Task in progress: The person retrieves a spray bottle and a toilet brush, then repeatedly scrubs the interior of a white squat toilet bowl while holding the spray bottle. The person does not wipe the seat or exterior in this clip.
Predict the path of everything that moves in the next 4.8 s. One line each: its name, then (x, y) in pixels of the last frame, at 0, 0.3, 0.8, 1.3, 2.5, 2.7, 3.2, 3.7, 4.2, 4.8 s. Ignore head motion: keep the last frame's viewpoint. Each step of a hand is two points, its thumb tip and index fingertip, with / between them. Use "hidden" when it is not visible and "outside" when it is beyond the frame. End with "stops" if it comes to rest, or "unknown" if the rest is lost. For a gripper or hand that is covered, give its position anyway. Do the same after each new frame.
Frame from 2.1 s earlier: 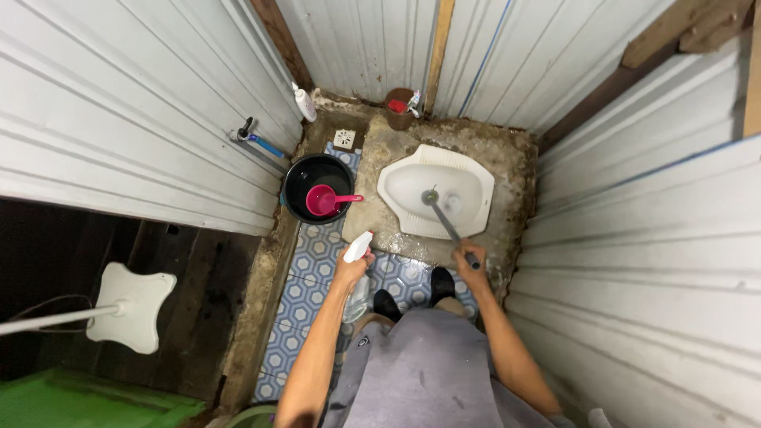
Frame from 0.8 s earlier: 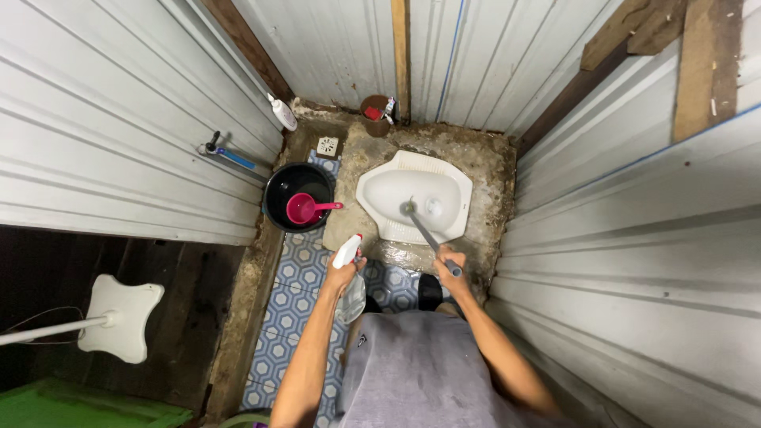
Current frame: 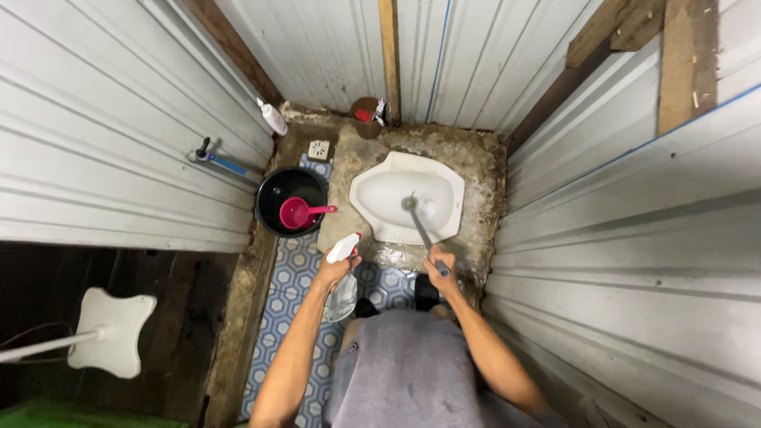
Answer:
clear spray bottle with white head: (341, 276) (337, 271) (329, 275) (337, 282) (290, 272) (286, 271) (321, 267) (333, 269) (330, 275) (331, 278)
gray long-handled toilet brush: (424, 235) (427, 246) (410, 237) (401, 223) (381, 205) (379, 209) (405, 196) (408, 181) (406, 187) (400, 188)
left hand: (353, 258)/(358, 244) (353, 254)/(354, 249) (346, 256)/(345, 248) (350, 267)/(346, 253) (305, 261)/(304, 246) (302, 261)/(301, 246) (330, 251)/(329, 237) (338, 252)/(337, 235) (337, 260)/(333, 244) (338, 265)/(336, 247)
right hand: (426, 258)/(438, 265) (430, 272)/(442, 278) (423, 264)/(434, 270) (416, 250)/(424, 255) (394, 207)/(399, 218) (394, 198)/(394, 205) (424, 180)/(425, 180) (432, 155)/(431, 153) (427, 170)/(429, 168) (418, 177)/(423, 180)

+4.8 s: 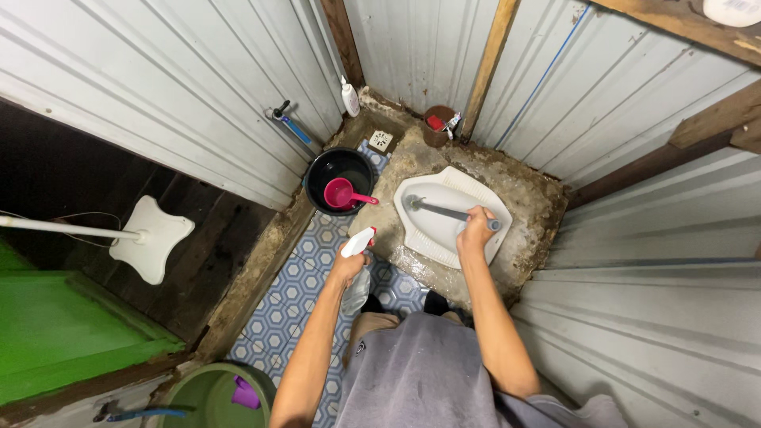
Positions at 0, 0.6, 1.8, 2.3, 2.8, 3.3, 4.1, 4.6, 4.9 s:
clear spray bottle with white head: (356, 270) (360, 275) (342, 263) (333, 254) (336, 251) (330, 252) (326, 253) (337, 254) (345, 259)
gray long-handled toilet brush: (452, 214) (451, 215) (457, 208) (433, 235) (420, 242) (417, 249) (429, 247) (434, 255) (447, 245)
left hand: (367, 261)/(372, 244) (367, 261)/(378, 250) (353, 261)/(361, 246) (347, 250)/(356, 236) (351, 249)/(357, 240) (344, 247)/(355, 242) (339, 245)/(348, 233) (352, 245)/(358, 232) (358, 251)/(365, 236)
right hand: (474, 211)/(477, 215) (477, 215)/(480, 221) (487, 210)/(489, 218) (450, 247)/(442, 261) (429, 267)/(426, 273) (420, 268)/(418, 278) (432, 269)/(432, 281) (428, 277)/(436, 288) (438, 265)/(446, 278)

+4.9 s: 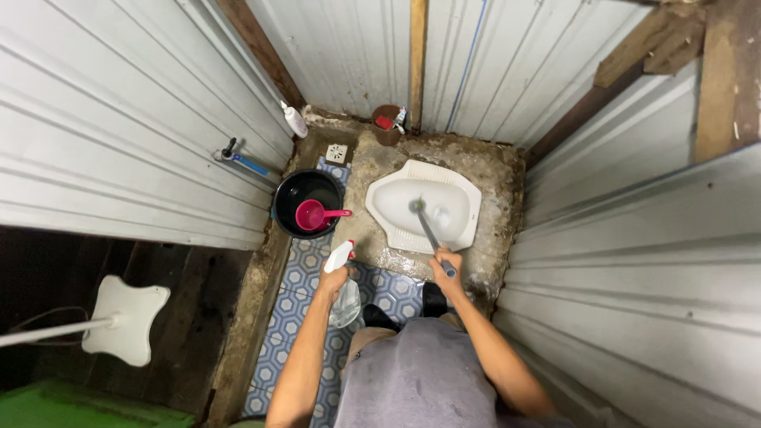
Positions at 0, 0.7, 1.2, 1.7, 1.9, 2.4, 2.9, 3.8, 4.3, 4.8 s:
clear spray bottle with white head: (341, 282) (338, 288) (330, 281) (333, 281) (333, 278) (350, 270) (359, 278) (348, 286) stops
gray long-handled toilet brush: (432, 237) (421, 245) (416, 246) (420, 244) (427, 254) (440, 246) (452, 248) (440, 245) (435, 238) (459, 208)
left hand: (351, 269)/(352, 253) (348, 276)/(350, 263) (343, 269)/(342, 256) (348, 273)/(350, 262) (346, 271)/(350, 256) (362, 261)/(362, 249) (368, 263)/(371, 245) (359, 274)/(357, 262) stops
right hand: (430, 258)/(441, 267) (433, 266)/(437, 274) (422, 270)/(432, 281) (420, 272)/(429, 283) (434, 278)/(441, 290) (442, 259)/(455, 268) (459, 262)/(471, 267) (448, 268)/(462, 273) (450, 251)/(456, 263) (488, 211)/(494, 217)

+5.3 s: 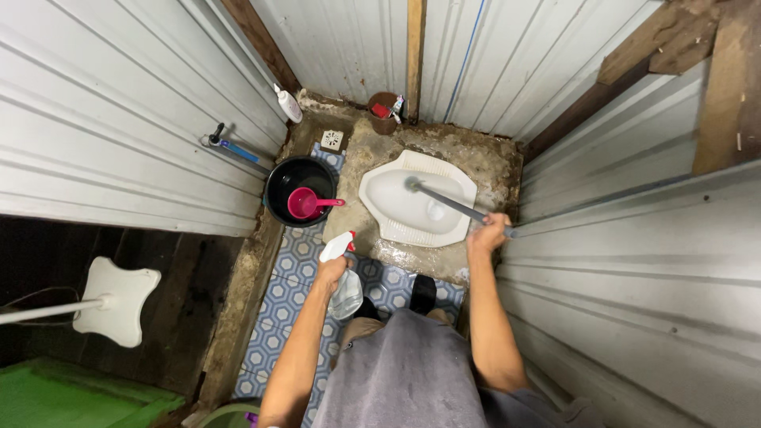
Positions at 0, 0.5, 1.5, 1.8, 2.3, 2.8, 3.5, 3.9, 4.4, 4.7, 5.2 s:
clear spray bottle with white head: (341, 273) (344, 274) (314, 279) (317, 272) (327, 270) (351, 283) (354, 306) (352, 298) (344, 300) (342, 295) (349, 298)
gray long-handled toilet brush: (459, 207) (432, 236) (414, 234) (404, 247) (416, 236) (409, 236) (415, 229) (426, 232) (432, 232) (404, 232) (422, 229)
left hand: (350, 260)/(352, 243) (353, 262)/(358, 244) (324, 266)/(332, 255) (326, 261)/(328, 244) (334, 259)/(337, 241) (358, 274)/(361, 257) (361, 293)/(364, 279) (361, 285)/(361, 273) (353, 285)/(350, 268) stops
right hand: (494, 212)/(498, 219) (454, 251)/(455, 260) (417, 257)/(422, 265) (401, 271)/(410, 281) (421, 246)/(419, 252) (411, 216)/(424, 232) (412, 210)/(426, 225) (424, 212)/(434, 224) (428, 209)/(438, 223) (411, 218)/(418, 229) (422, 213)/(428, 225)

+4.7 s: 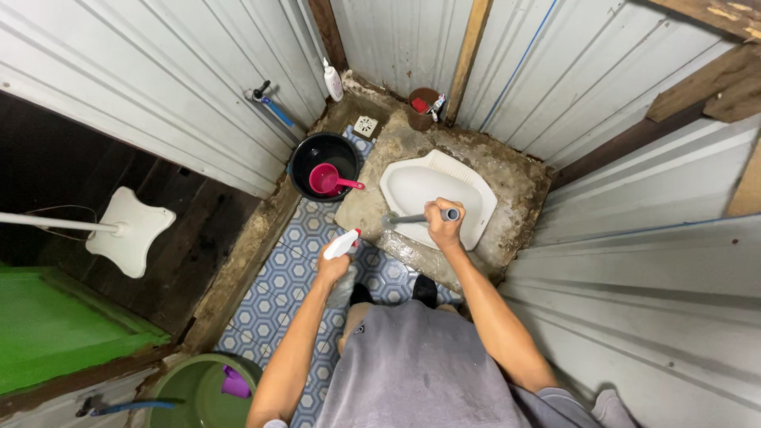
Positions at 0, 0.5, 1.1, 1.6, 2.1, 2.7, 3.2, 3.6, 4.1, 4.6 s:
clear spray bottle with white head: (341, 266) (347, 271) (346, 268) (347, 269) (340, 267) (330, 276) (333, 261) (345, 266) (367, 273) (389, 263)
gray long-handled toilet brush: (419, 218) (435, 219) (434, 217) (452, 223) (467, 231) (439, 231) (442, 231) (430, 223) (466, 239) (504, 245)
left hand: (352, 258)/(355, 244) (355, 259)/(357, 244) (356, 260)/(361, 246) (354, 259)/(357, 245) (346, 256)/(343, 251) (340, 268)/(342, 255) (344, 243)/(350, 242) (356, 258)/(368, 246) (378, 266)/(386, 249) (402, 260)/(410, 246)
right hand: (428, 205)/(432, 218) (440, 204)/(442, 216) (445, 198)/(450, 214) (468, 206)/(469, 223) (464, 210)/(471, 225) (456, 214)/(457, 229) (459, 213)/(457, 226) (452, 210)/(451, 224) (474, 222)/(476, 234) (516, 226)/(514, 234)

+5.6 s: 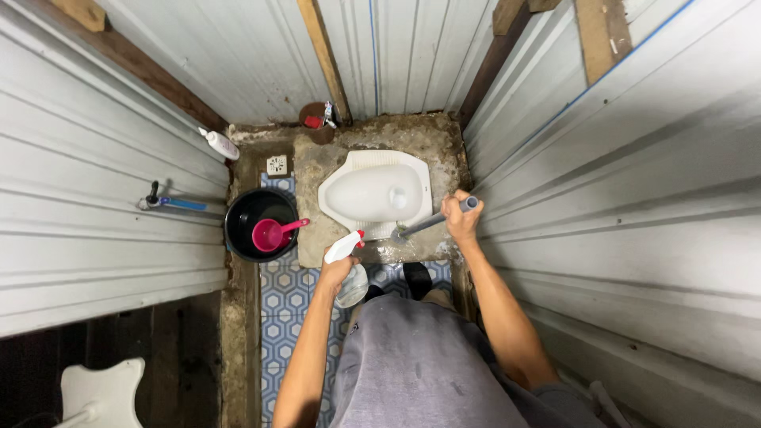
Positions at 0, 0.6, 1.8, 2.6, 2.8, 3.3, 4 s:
clear spray bottle with white head: (347, 267) (350, 265) (356, 249) (346, 258) (347, 273) (358, 262) (372, 250)
gray long-handled toilet brush: (432, 221) (452, 208) (479, 182) (447, 192) (448, 190) (459, 181) (466, 142)
left hand: (359, 261)/(362, 245) (362, 260)/(365, 242) (360, 234)/(356, 227) (355, 243)/(354, 237) (355, 262)/(359, 253) (369, 251)/(374, 234) (382, 242)/(384, 231)
right hand: (452, 197)/(457, 211) (461, 193)/(463, 205) (486, 163)/(492, 179) (460, 171)/(471, 186) (456, 168)/(464, 182) (464, 152)/(466, 165) (476, 111)/(486, 123)

